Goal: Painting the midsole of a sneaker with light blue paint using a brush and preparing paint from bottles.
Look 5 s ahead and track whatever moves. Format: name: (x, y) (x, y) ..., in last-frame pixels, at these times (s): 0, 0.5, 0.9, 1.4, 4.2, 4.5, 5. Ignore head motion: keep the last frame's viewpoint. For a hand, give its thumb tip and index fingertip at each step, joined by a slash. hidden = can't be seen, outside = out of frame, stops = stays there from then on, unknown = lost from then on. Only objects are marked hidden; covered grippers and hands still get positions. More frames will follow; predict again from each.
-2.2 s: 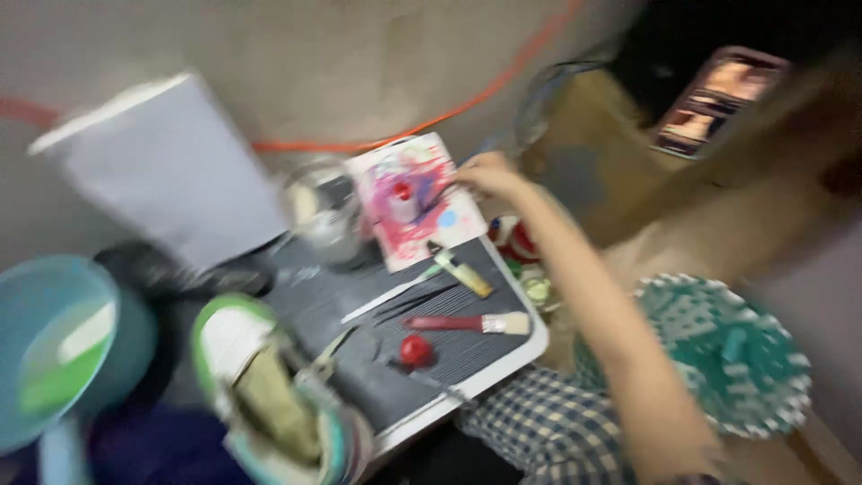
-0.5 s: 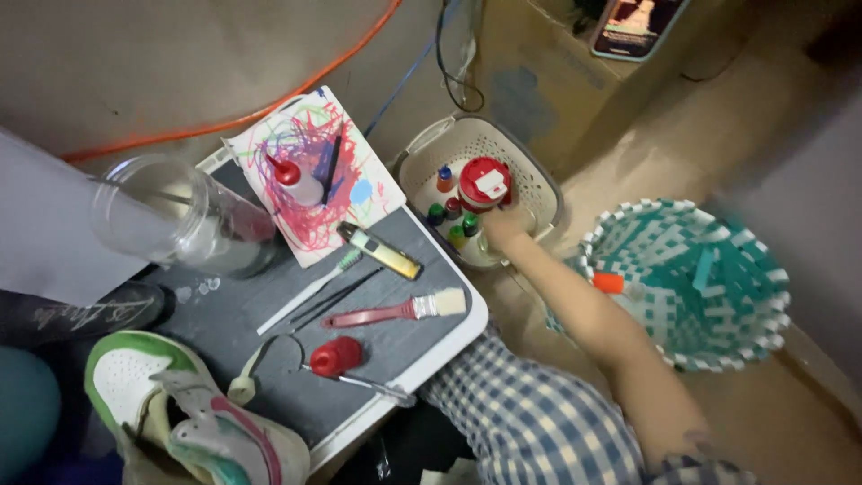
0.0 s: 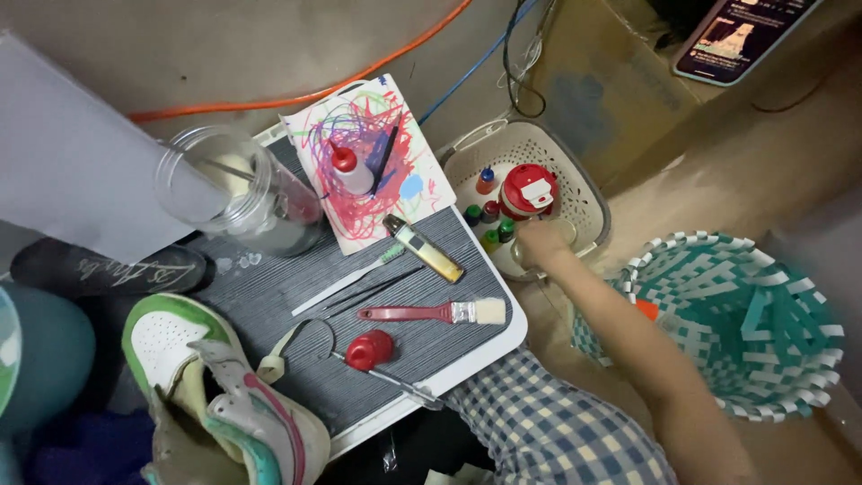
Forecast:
small glass jar of yellowish liquid: hidden (542, 310) outside outside outside outside outside
flat translucent blue jar lid: hidden (544, 302) outside outside outside outside outside
right hand: (529, 259)/(528, 235) (545, 350)/(550, 266) outside outside outside outside outside

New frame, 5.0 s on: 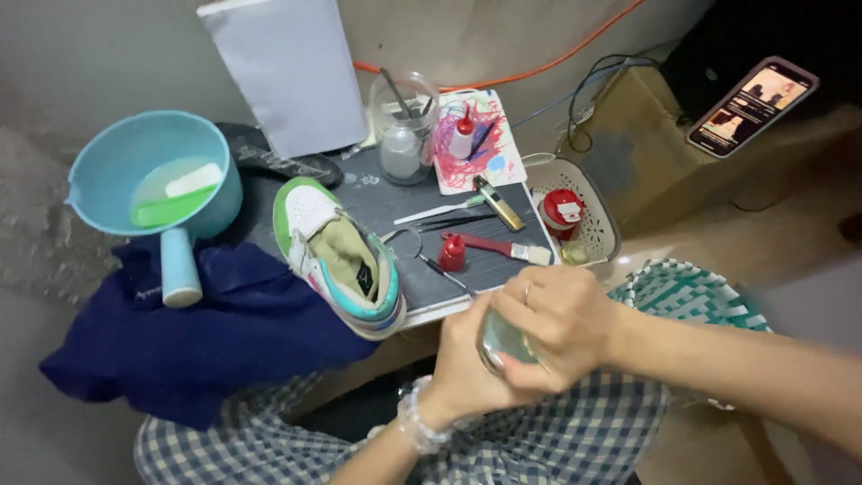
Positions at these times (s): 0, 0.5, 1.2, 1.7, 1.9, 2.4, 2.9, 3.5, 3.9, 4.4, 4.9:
small glass jar of yellowish liquid: (501, 342) (505, 344) (483, 254) (449, 215) (426, 201) (391, 189) (377, 189) (367, 178) (365, 180) (373, 185) (377, 172)
flat translucent blue jar lid: (509, 337) (515, 337) (489, 244) (452, 211) (429, 201) (391, 184) (379, 186) (368, 174) (364, 176) (373, 180) (378, 168)
large clear plastic jar holding tools: (404, 128) (404, 128) (404, 128) (404, 128) (404, 128) (404, 128) (404, 128) (404, 128) (404, 128) (394, 105) (389, 84)
frosted white plastic bottle: (400, 150) (400, 150) (400, 150) (400, 150) (400, 150) (400, 150) (400, 150) (400, 150) (400, 150) (393, 135) (386, 110)
left hand: (541, 381)/(521, 312) (526, 386)/(508, 311) (510, 302)/(484, 219) (466, 251)/(458, 188) (446, 233)/(443, 178) (399, 226)/(398, 176) (387, 221)/(384, 182) (379, 211)/(373, 166) (378, 211)/(365, 157) (370, 216)/(367, 158) (374, 203)/(368, 147)
right hand: (496, 356)/(493, 307) (514, 365)/(485, 308) (483, 279)/(490, 221) (482, 223)/(432, 204) (446, 197)/(421, 185) (388, 204)/(408, 167) (379, 210)/(379, 166) (376, 193)/(373, 152) (379, 194)/(356, 150) (401, 148)/(389, 45) (393, 124)/(383, 15)

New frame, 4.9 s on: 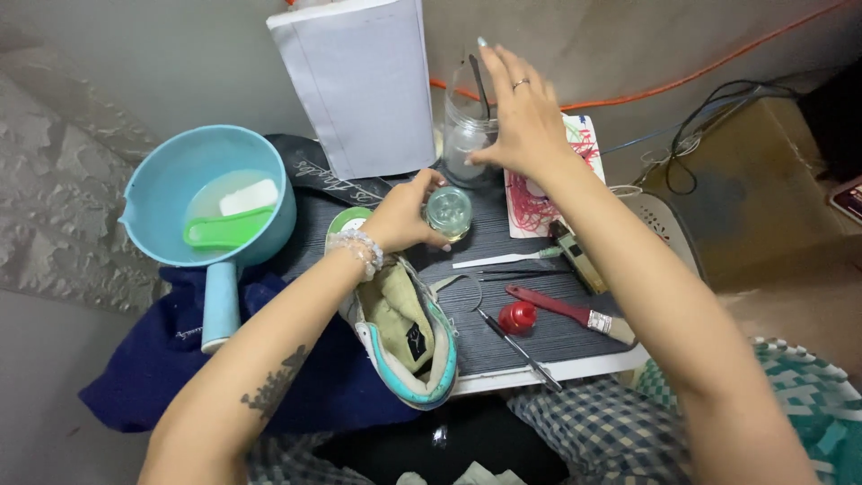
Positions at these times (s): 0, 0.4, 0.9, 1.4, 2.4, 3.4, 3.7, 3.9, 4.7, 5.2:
flat translucent blue jar lid: (448, 209) (447, 204) (452, 203) (481, 222) stops
frosted white plastic bottle: (467, 145) (464, 148) (464, 148) (464, 148) hidden (519, 47) (570, 137) (586, 175) (636, 230) (619, 116)
pale teal bottle cap: hidden hidden hidden hidden hidden (472, 71) (514, 143) (526, 154) (411, 436) (381, 461)
left hand: (440, 249)/(441, 185) (447, 243)/(438, 180) (445, 249)/(435, 181) (440, 250)/(431, 179) (495, 145)/(452, 40) (507, 138)/(441, 22) (544, 176)/(522, 83) (542, 163)/(524, 134) outside/(411, 384) (372, 462)/(375, 428)
right hand: (473, 163)/(484, 46) (437, 228)/(445, 182) (474, 223)/(436, 177) (497, 248)/(489, 208) (476, 132)/(471, 119) (560, 47)/(554, 11) (602, 136)/(565, 116) (580, 224)/(598, 141) (615, 275)/(659, 197) (605, 153)/(635, 90)

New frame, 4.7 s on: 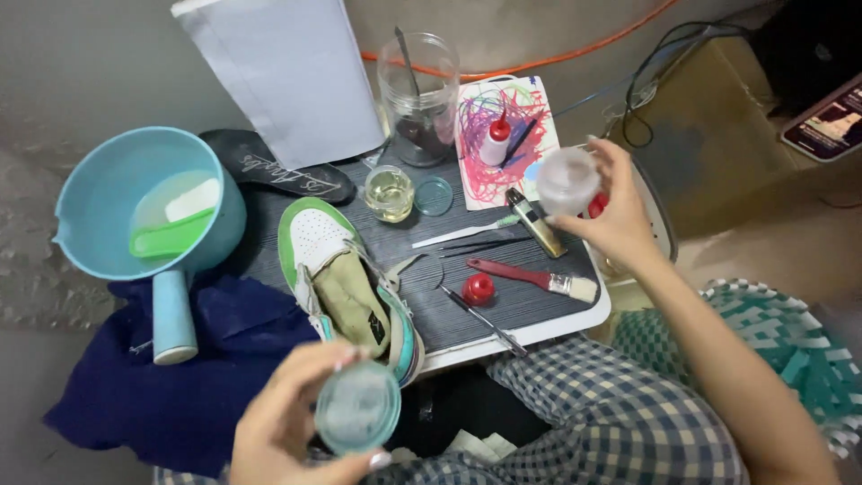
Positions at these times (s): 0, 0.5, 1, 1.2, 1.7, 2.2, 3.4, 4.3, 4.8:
frosted white plastic bottle: (567, 182) (545, 71) (501, 85) stops
pale teal bottle cap: (357, 407) (352, 437) (413, 451) (436, 447) (430, 458) (392, 476) (348, 184) (360, 181) (358, 184)
red-handled flat paintbrush: (535, 278) (535, 278) (535, 278) (515, 274) (558, 259) (404, 139) (420, 95) (408, 127) (411, 141)
left hand: (381, 453)/(350, 357) (344, 439)/(344, 407) (397, 448)/(398, 437) (431, 444)/(427, 419) (405, 454)/(421, 427) (375, 475)/(383, 447) (363, 211)/(339, 163) (377, 207)/(347, 156) (373, 206)/(345, 156)
right hand: (554, 228)/(586, 147) (537, 110)/(557, 42) (546, 145)/(559, 104) (533, 269)/(529, 251) (565, 275)/(556, 256) (388, 164)/(401, 158) (401, 100)/(406, 100) (379, 134)/(390, 138) (385, 170)/(390, 167)

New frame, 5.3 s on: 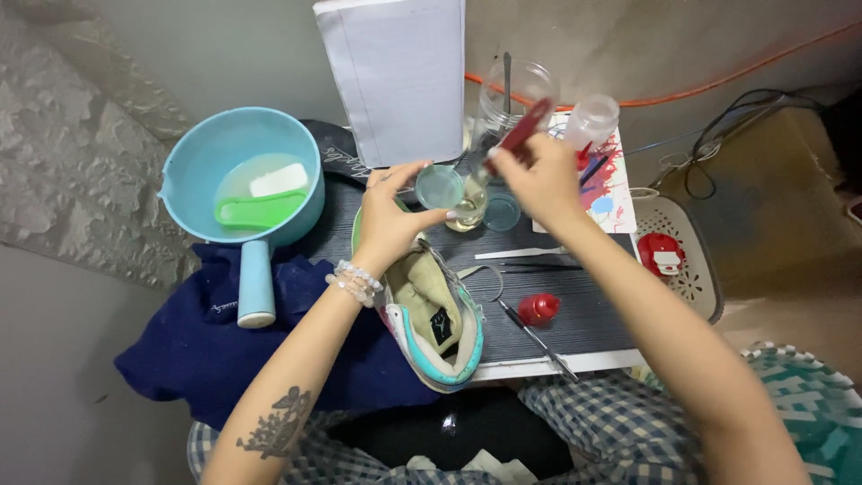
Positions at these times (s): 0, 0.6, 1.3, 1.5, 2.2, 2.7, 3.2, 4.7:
pale teal bottle cap: (439, 187) (440, 193) (455, 190) (460, 191) (461, 191) (462, 190) (477, 187) (554, 222)
red-handled flat paintbrush: (509, 147) (533, 129) (556, 131) (538, 138) (561, 132) (553, 135) (630, 139) (742, 204)
left hand: (453, 217)/(433, 167) (447, 223)/(431, 172) (463, 221)/(446, 170) (471, 218)/(451, 167) (470, 220)/(450, 169) (473, 220)/(454, 166) (481, 227)/(478, 165) (541, 243)/(555, 210)
right hand: (491, 174)/(500, 176) (517, 132)/(522, 137) (549, 128)/(553, 132) (531, 133)/(535, 138) (555, 127)/(559, 133) (552, 133)/(554, 137) (639, 148)/(639, 151) (759, 195)/(771, 222)

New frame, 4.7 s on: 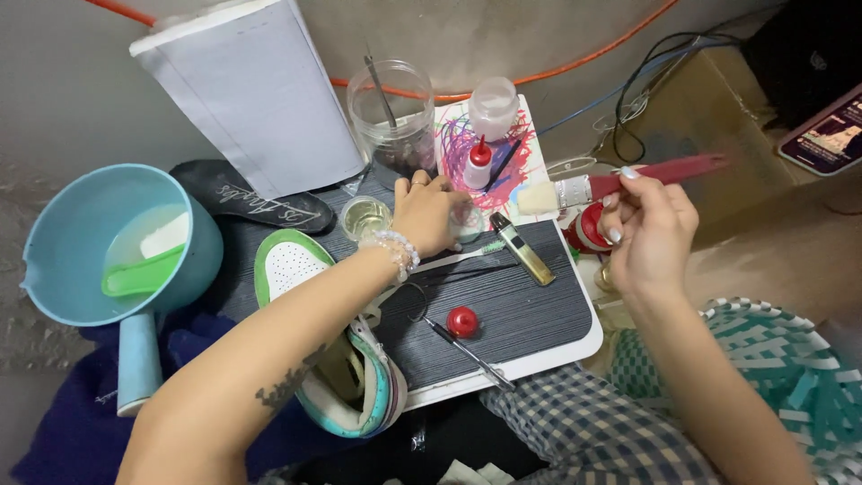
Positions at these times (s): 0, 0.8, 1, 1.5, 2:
red-handled flat paintbrush: (620, 181) (627, 174) (603, 183) (568, 208) (567, 208)
left hand: (457, 245)/(466, 208) (459, 251)/(465, 191) (442, 257)/(450, 197) (359, 437)/(340, 374) (342, 479)/(313, 430)
right hand: (633, 169)/(650, 194) (627, 165)/(629, 162) (591, 182)/(592, 179) (556, 203)/(553, 199) (559, 202)/(552, 203)

